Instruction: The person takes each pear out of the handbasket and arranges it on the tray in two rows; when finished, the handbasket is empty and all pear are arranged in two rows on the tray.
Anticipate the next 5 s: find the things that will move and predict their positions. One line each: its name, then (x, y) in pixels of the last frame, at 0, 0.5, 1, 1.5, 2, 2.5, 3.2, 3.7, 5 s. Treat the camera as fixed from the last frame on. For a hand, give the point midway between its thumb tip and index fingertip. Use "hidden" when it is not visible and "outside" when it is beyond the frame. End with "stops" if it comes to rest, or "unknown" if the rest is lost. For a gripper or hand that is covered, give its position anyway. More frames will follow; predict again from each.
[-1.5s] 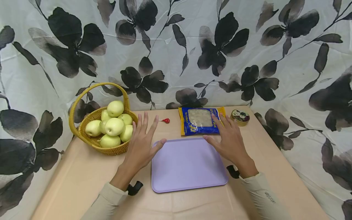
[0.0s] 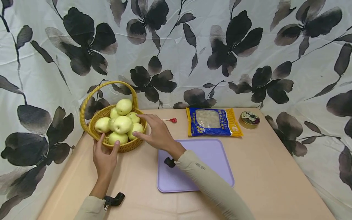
pale yellow-green pear: (123, 125) (122, 124) (123, 125) (138, 126) (160, 140) (165, 147) stops
right hand: (133, 125) (119, 122) (119, 122) (135, 124) (156, 139) (161, 147) (160, 140) (139, 129) (127, 131)

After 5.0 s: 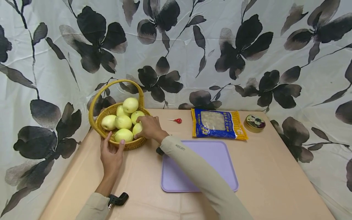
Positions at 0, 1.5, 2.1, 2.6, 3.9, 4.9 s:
pale yellow-green pear: (139, 130) (182, 135) (187, 144) stops
right hand: (133, 130) (180, 135) (184, 145) (185, 144) (125, 128) (118, 135)

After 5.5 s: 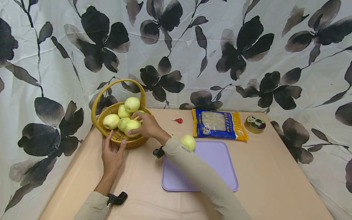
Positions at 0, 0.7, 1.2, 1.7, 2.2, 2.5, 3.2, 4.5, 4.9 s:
pale yellow-green pear: (133, 128) (162, 127) (191, 131) (205, 141) (204, 146) (205, 146) (209, 145) (203, 144) (203, 144)
right hand: (127, 127) (158, 127) (189, 132) (202, 143) (202, 143) (203, 143) (206, 143) (173, 123) (144, 116)

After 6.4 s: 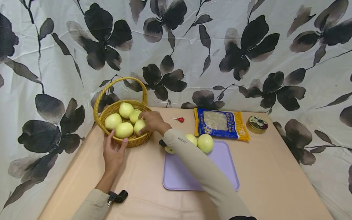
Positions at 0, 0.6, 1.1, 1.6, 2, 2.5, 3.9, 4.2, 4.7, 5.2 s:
pale yellow-green pear: (141, 127) (141, 125) (146, 119) (162, 119) (183, 122) (212, 130) (225, 144) stops
right hand: (137, 127) (136, 125) (141, 119) (158, 119) (180, 121) (212, 128) (224, 138) (212, 128) (175, 115) (145, 108)

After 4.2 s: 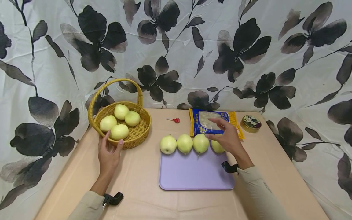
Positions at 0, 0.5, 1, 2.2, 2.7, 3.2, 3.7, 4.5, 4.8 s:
pale yellow-green pear: (132, 119) (132, 119) (132, 119) (132, 122) (134, 124) (138, 122) (155, 137) (171, 163) (169, 163)
right hand: (207, 127) (170, 115) (140, 110) (129, 121) (130, 123) (134, 121) (152, 137) (167, 164) (166, 164)

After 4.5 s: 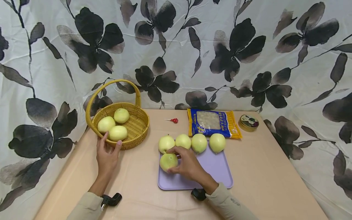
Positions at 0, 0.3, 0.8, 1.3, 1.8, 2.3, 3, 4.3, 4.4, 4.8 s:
pale yellow-green pear: (118, 133) (118, 133) (118, 133) (118, 133) (118, 133) (116, 133) (125, 129) (181, 148) (184, 152) (187, 163)
right hand: (165, 163) (164, 163) (153, 151) (122, 131) (115, 127) (111, 133) (119, 127) (180, 150) (182, 155) (185, 167)

